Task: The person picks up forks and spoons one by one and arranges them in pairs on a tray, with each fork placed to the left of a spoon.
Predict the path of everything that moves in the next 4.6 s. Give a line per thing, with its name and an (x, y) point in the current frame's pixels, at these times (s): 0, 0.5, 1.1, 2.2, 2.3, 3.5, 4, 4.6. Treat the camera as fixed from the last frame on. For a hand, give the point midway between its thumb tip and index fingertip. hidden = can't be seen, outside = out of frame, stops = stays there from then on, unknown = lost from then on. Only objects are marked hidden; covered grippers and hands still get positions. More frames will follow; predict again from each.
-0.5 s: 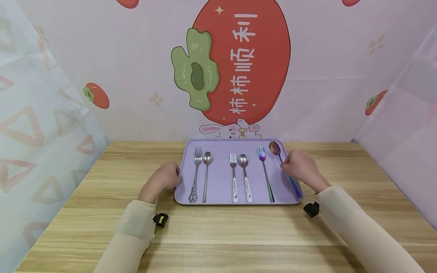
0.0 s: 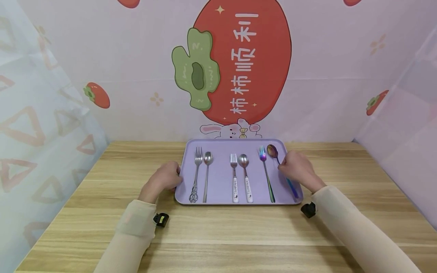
right hand: (284, 170) (281, 170) (278, 172) (278, 173) (279, 173) (280, 174) (281, 172) (294, 173)

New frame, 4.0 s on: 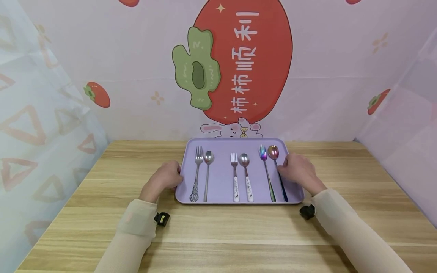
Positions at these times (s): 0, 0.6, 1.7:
right hand: (281, 171) (295, 173) (297, 180)

